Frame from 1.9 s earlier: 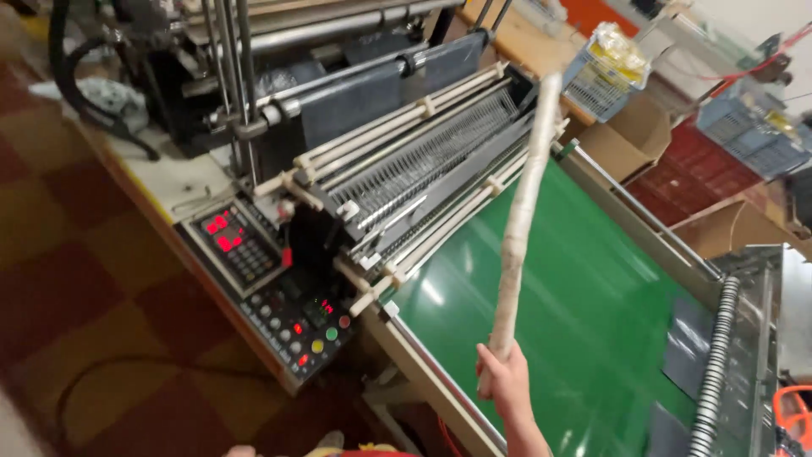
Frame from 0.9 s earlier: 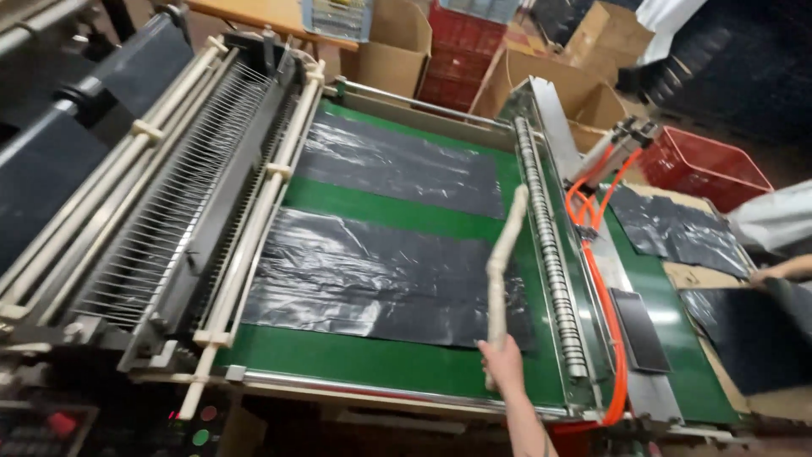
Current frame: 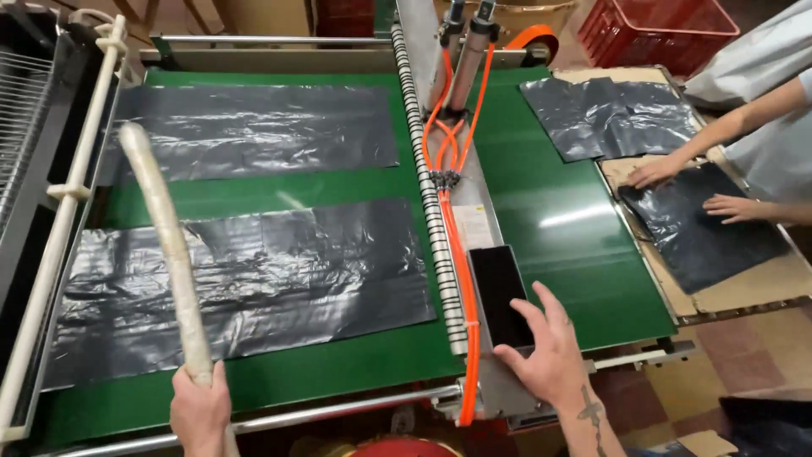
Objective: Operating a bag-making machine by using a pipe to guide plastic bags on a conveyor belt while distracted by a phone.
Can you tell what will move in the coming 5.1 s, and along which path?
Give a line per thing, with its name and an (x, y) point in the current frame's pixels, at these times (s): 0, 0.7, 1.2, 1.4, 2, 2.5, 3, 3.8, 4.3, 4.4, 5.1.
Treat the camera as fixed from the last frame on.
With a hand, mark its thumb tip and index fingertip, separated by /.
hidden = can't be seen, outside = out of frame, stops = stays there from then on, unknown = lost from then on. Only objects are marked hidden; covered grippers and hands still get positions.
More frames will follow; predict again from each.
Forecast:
long bent white tape-wrapped pipe: (181, 282) (128, 299) (378, 247) (358, 249) (166, 269) (141, 256) (375, 260) (109, 290) (254, 249) (318, 246) (224, 271)
left hand: (216, 362)/(192, 371) (161, 310)/(135, 314) (383, 244)/(378, 239) (360, 247)/(362, 244) (148, 356)/(168, 324) (132, 407)/(131, 424) (120, 410)/(127, 425) (104, 411)/(120, 418) (113, 406)/(115, 424) (111, 406)/(120, 420) (118, 407)/(134, 413)
right hand: (498, 347)/(516, 301) (510, 336)/(526, 291) (542, 377)/(549, 335) (498, 446)/(498, 448) (199, 422)/(215, 407) (183, 375)/(197, 366) (366, 346)/(370, 341) (189, 411)/(194, 397) (271, 351)/(286, 335) (316, 345)/(329, 334) (259, 385)/(267, 366)

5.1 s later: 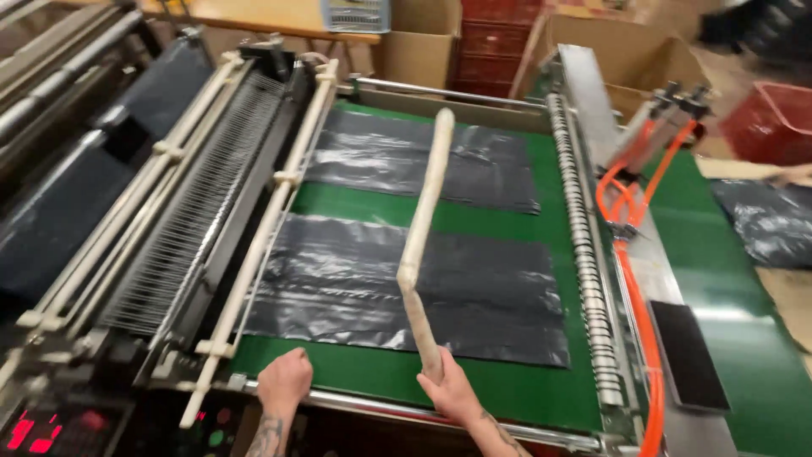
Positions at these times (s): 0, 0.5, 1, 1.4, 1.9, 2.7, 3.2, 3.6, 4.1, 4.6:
long bent white tape-wrapped pipe: (409, 269) (320, 255) (489, 265) (479, 268) (335, 259) (508, 278) (440, 288) (345, 286) (400, 265) (505, 286)
right hand: (420, 377)/(426, 362) (356, 364)/(360, 347) (474, 355)/(487, 349) (465, 363)/(476, 352) (380, 368)/(382, 348) (484, 362)/(497, 358) (448, 386)/(456, 368) (401, 390)/(401, 365) (413, 369)/(422, 356) (472, 373)/(483, 365)

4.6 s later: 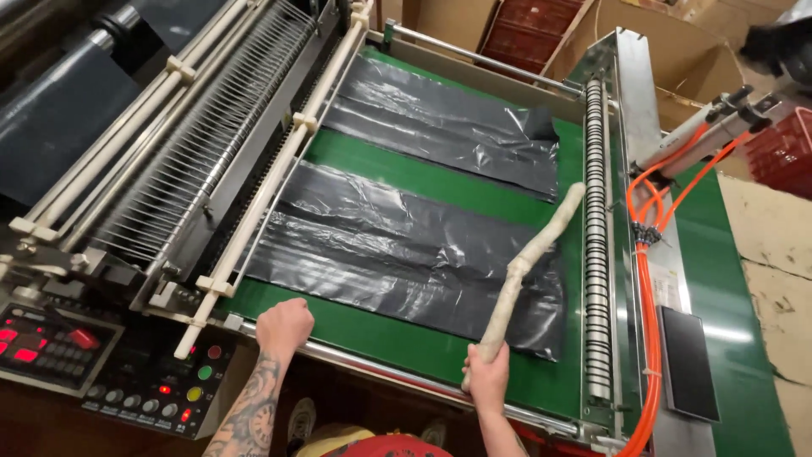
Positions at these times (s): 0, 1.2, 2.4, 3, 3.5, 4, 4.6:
long bent white tape-wrapped pipe: (519, 268) (425, 228) (350, 210) (495, 237) (502, 254) (363, 217) (456, 233)
right hand: (471, 347)/(482, 341) (419, 331)/(431, 318) (379, 325)/(389, 302) (466, 324)/(481, 322) (467, 353)/(477, 335) (381, 327)/(392, 318) (432, 314)/(446, 307)

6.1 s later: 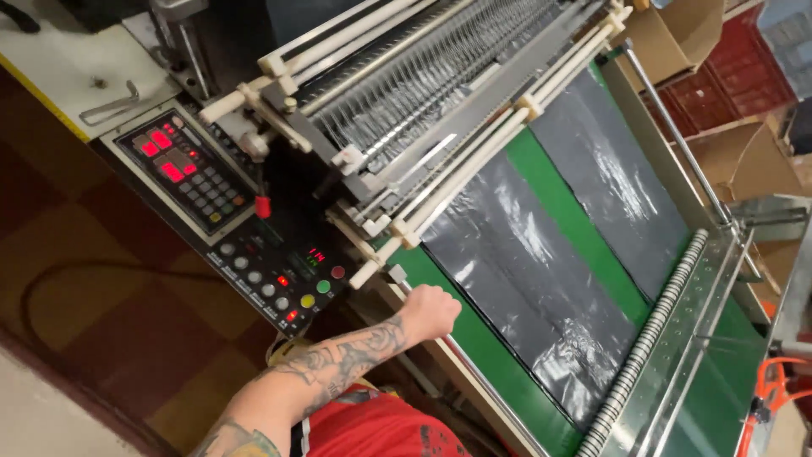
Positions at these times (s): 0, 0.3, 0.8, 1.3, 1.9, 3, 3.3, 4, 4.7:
long bent white tape-wrapped pipe: hidden hidden (564, 204) (539, 234) (591, 194) (576, 312) (532, 296) (532, 262) (597, 288)
left hand: (449, 309)/(444, 317) (452, 310)/(447, 317) (440, 314)/(439, 318) (553, 276)/(537, 245) (586, 218)/(576, 202) (564, 330)/(571, 307) (494, 329)/(501, 299) (502, 303)/(504, 274) (603, 293)/(599, 282)
right hand: outside/(797, 355) (679, 318)/(673, 314) (509, 316)/(525, 322) (460, 384)/(475, 381) (582, 452)/outside (575, 433)/(571, 436) (557, 410)/(567, 407) (545, 393)/(560, 380) (565, 396)/(556, 383)

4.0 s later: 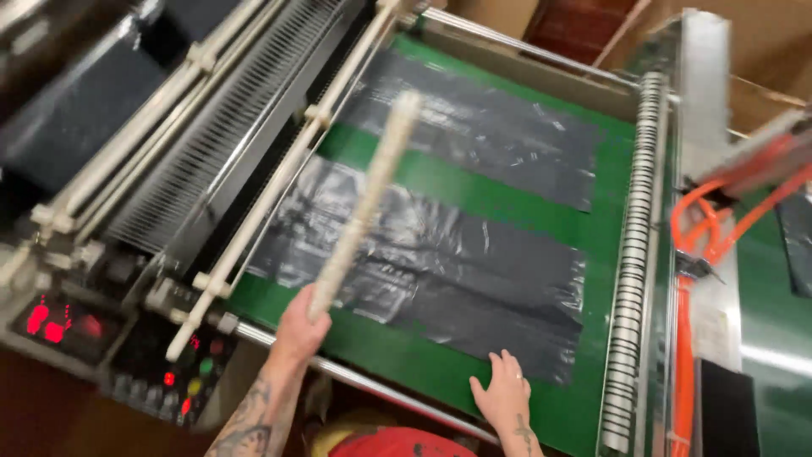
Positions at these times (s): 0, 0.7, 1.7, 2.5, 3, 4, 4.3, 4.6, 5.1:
long bent white tape-wrapped pipe: (340, 260) (480, 241) (309, 240) (510, 253) (352, 280) (474, 254) (493, 276) (391, 308) (279, 227)
left hand: (321, 313)/(318, 285) (486, 243)/(481, 234) (300, 288)/(286, 262) (525, 242)/(518, 240) (325, 336)/(318, 303) (489, 248)/(481, 232) (507, 274)/(506, 270) (366, 346)/(369, 313) (285, 276)/(264, 252)
right hand: (473, 376)/(492, 353) (489, 369)/(482, 359) (473, 375)/(490, 355) (470, 374)/(483, 361) (469, 370)/(487, 353) (469, 372)/(485, 360) (472, 372)/(477, 373) (468, 373)/(485, 356) (468, 376)/(487, 356)

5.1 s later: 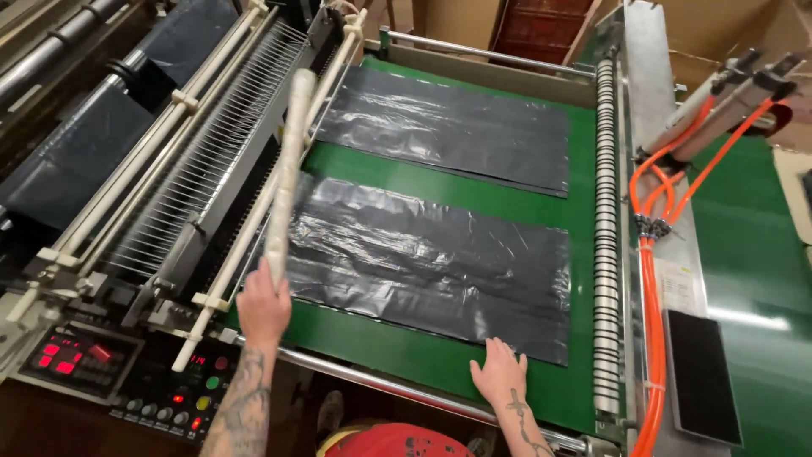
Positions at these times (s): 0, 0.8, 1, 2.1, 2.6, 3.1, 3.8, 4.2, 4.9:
long bent white tape-wrapped pipe: (278, 235) (486, 260) (420, 274) (385, 221) (450, 273) (286, 268) (401, 219) (477, 253) (274, 251)
left hand: (287, 280)/(266, 259) (496, 248)/(494, 239) (414, 295)/(417, 267) (403, 220)/(387, 214) (463, 273)/(467, 263) (285, 318)/(269, 295) (411, 217)/(406, 207) (494, 247)/(496, 243) (280, 285)/(259, 263)

